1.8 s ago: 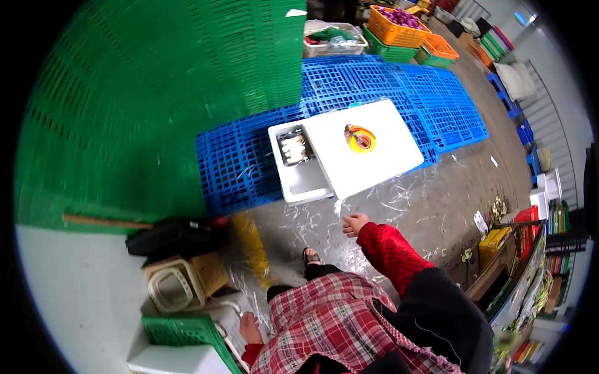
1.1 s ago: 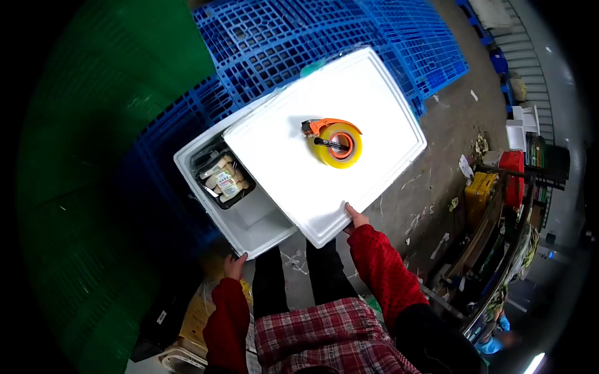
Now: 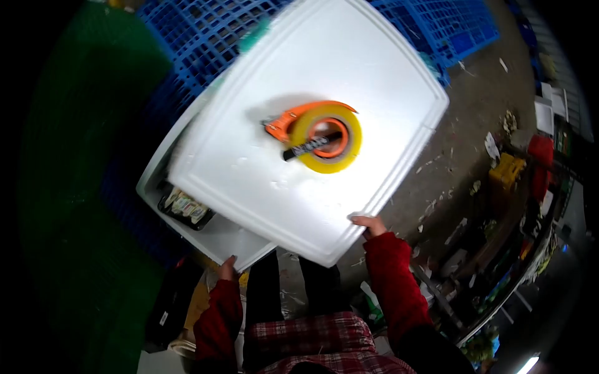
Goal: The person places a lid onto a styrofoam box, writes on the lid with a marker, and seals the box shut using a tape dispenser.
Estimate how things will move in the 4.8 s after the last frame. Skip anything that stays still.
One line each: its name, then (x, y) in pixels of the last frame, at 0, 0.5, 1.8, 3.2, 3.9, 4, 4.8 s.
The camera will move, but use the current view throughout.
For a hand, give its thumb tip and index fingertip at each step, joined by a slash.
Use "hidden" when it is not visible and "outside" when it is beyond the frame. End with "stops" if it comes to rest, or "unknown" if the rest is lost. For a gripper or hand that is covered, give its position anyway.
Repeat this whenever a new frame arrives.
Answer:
large white styrofoam lid: (311, 126) (440, 188) outside (293, 310) (285, 325) (285, 325) (281, 352)
styrofoam box of mushroom trays: (201, 192) (259, 126) (213, 370) stops
orange tape dispenser with yellow tape: (320, 136) (504, 210) outside (290, 320) (285, 308) (284, 311) outside
black marker pen: (312, 146) (502, 216) outside (279, 320) (276, 307) (274, 310) outside
left hand: (234, 254)/(233, 251) (280, 249)/(274, 244) outside outside (318, 367)/(316, 364) (313, 362)/(310, 358) (287, 366)/(285, 361)
right hand: (357, 217)/(355, 203) (459, 289)/(449, 263) outside (337, 326)/(335, 313) (296, 323)/(291, 323) (292, 326)/(286, 328) outside

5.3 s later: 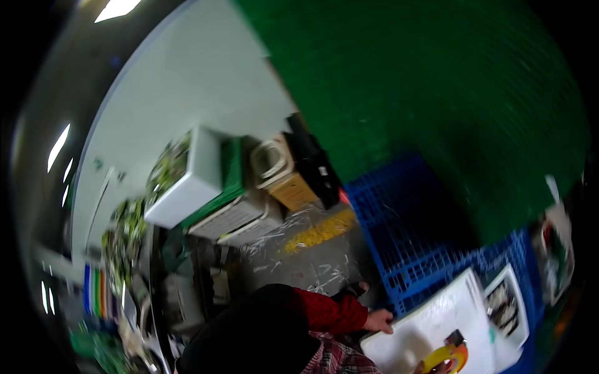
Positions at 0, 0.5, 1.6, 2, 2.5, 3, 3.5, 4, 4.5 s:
large white styrofoam lid: (440, 337) (412, 305) (374, 275) (369, 292) (308, 269) (227, 268) (153, 252) (113, 263) (118, 276)
orange tape dispenser with yellow tape: (446, 359) (371, 329) (262, 322) (296, 311) (281, 313) (208, 320) (157, 282) (138, 241) (141, 253)
black marker pen: hidden hidden (260, 352) outside (269, 295) (199, 301) (153, 260) (138, 225) (132, 202)
left hand: (391, 332)/(387, 326) (339, 346)/(345, 334) (271, 330)/(281, 318) (281, 339)/(294, 324) (276, 343)/(279, 325) (233, 341)/(231, 325) (163, 303)/(164, 296) (134, 285)/(134, 285) (129, 293)/(131, 293)
right hand: (424, 361)/(450, 360) (364, 342)/(372, 331) (265, 344)/(257, 334) (343, 365)/(345, 355) (272, 309)/(264, 288) (208, 311)/(199, 295) (156, 275)/(157, 264) (139, 235)/(140, 231) (142, 249)/(145, 243)

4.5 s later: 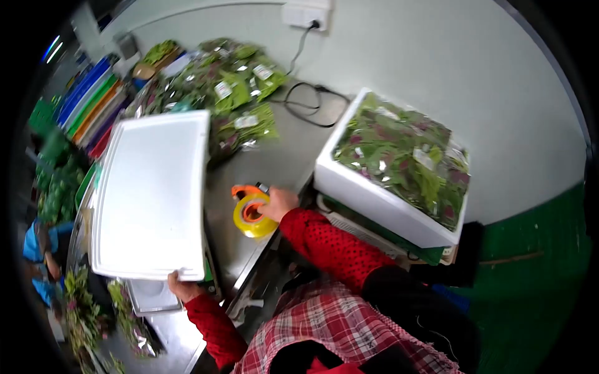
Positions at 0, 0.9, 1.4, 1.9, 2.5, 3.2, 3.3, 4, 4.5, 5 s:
large white styrofoam lid: (153, 196) (212, 55) (420, 104) (422, 159) (419, 161) (412, 165) (411, 168) (419, 175) (427, 190) (428, 194)
orange tape dispenser with yellow tape: (254, 212) (241, 199) stops
black marker pen: (409, 211) (441, 103) (520, 194) (517, 201) (482, 204) hidden hidden hidden hidden hidden
left hand: (173, 271)/(173, 261) (160, 183)/(154, 167) (301, 54)/(305, 42) (370, 58)/(377, 52) (359, 104)/(352, 114) (352, 120)/(341, 139) (351, 124)/(337, 141) (354, 112)/(363, 127) (352, 126)/(354, 138) (373, 130)/(375, 143)
right hand: (262, 208)/(274, 197) (454, 77)/(423, 83) (532, 173)/(519, 169) (518, 200)/(505, 196) (477, 202)/(472, 203) (478, 213)/(464, 213) (478, 213)/(464, 215) (467, 218)/(454, 224) (472, 227)/(456, 231) (471, 232)/(454, 237)

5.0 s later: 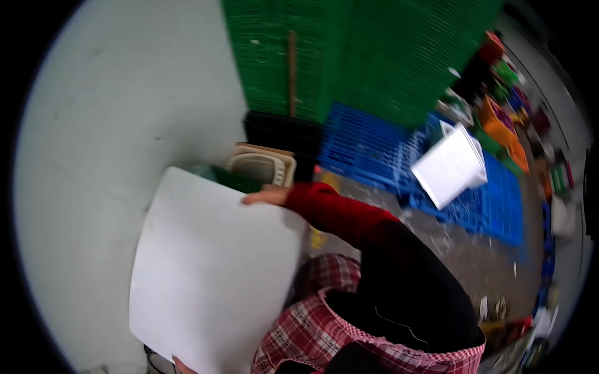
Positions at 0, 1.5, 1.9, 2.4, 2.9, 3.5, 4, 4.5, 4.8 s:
large white styrofoam lid: (213, 273) (229, 297) (234, 288) (215, 294) (235, 301) (240, 294) (222, 307) (231, 299) (231, 299)
black marker pen: hidden (293, 170) (290, 170) (217, 228) (221, 245) (212, 239) (198, 256) (195, 271) (202, 285)
black marker cap: hidden hidden hidden hidden hidden hidden hidden (219, 292) (212, 304)
left hand: (174, 344)/(182, 330) (184, 345)/(175, 341) (190, 334)/(190, 330) (200, 291)/(178, 278) (215, 292)/(189, 282) (257, 317)/(222, 306) (224, 324)/(200, 314) (209, 300)/(186, 302) (223, 297)/(205, 302)
right hand: (247, 202)/(257, 211) (283, 180)/(287, 182) (281, 182)/(286, 179) (223, 236)/(214, 223) (221, 253)/(221, 238) (216, 249)/(218, 233) (199, 264)/(201, 251) (179, 280)/(187, 276) (183, 292)/(194, 299)

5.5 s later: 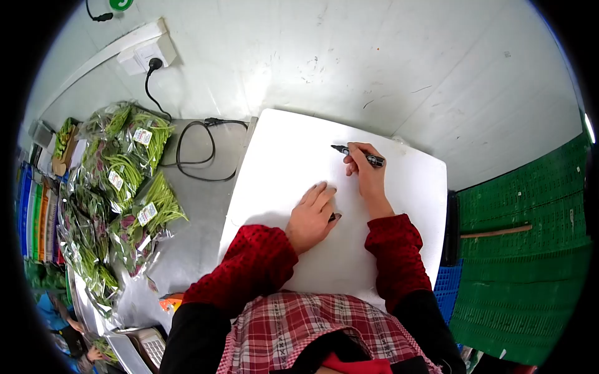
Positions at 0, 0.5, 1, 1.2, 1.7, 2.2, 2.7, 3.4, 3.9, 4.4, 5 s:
black marker pen: (360, 155) (346, 155) (342, 156) (344, 154) (352, 156) (347, 164) (366, 158) (370, 164) (370, 174) (375, 181) (391, 178)
left hand: (340, 215)/(334, 205) (338, 211)/(334, 199) (339, 209)/(336, 199) (338, 209)/(335, 200) (338, 209)/(336, 201) (338, 208)/(336, 199) (340, 206)/(337, 200) (339, 206)/(336, 202) (340, 206)/(336, 202) (339, 208)/(338, 203) (342, 202)/(338, 200)
right hand: (350, 147)/(345, 146) (330, 147)/(337, 150) (327, 148)/(335, 152) (332, 146)/(338, 151) (335, 149)/(340, 155) (335, 154)/(342, 160) (355, 149)/(360, 156) (358, 154)/(363, 161) (357, 164)/(362, 171) (361, 171)/(368, 176) (378, 168)/(383, 176)

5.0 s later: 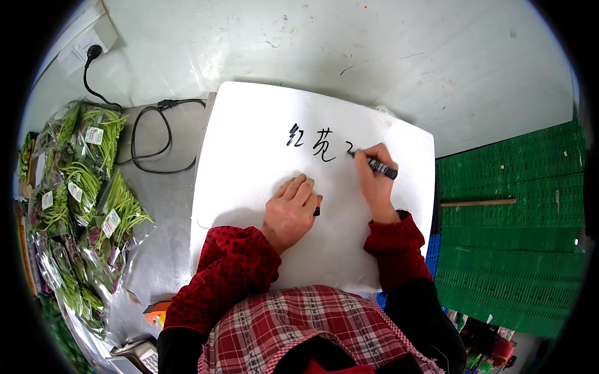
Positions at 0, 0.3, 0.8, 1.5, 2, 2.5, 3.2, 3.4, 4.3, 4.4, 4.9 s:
orange tape dispenser with yellow tape: (157, 314) (157, 314) (157, 314) (157, 314) (157, 314) (157, 314) (175, 326) (171, 336) (242, 159) (246, 155) (241, 163)
black marker pen: (374, 165) (392, 162) (393, 162) (355, 202) (339, 202) (213, 248) (147, 335) stops
black marker cap: (317, 211) (317, 211) (318, 211) (304, 208) (301, 212) (195, 274) hidden hidden hidden hidden hidden
left hand: (316, 195)/(311, 194) (316, 195)/(311, 195) (317, 196)/(312, 196) (314, 204)/(304, 202) (303, 207)/(289, 209) (202, 272)/(191, 267) (155, 340)/(154, 347) (154, 345)/(157, 344) (214, 247)/(191, 225) (213, 246)/(189, 224) (213, 250)/(196, 221)
right hand: (359, 151)/(365, 160) (376, 149)/(381, 159) (376, 151)/(382, 161) (328, 200)/(339, 208) (310, 207)/(319, 214) (178, 280)/(166, 259) (177, 320)/(173, 303) (170, 327)/(166, 311) (245, 156)/(242, 150) (247, 147)/(244, 147) (249, 166)/(238, 145)

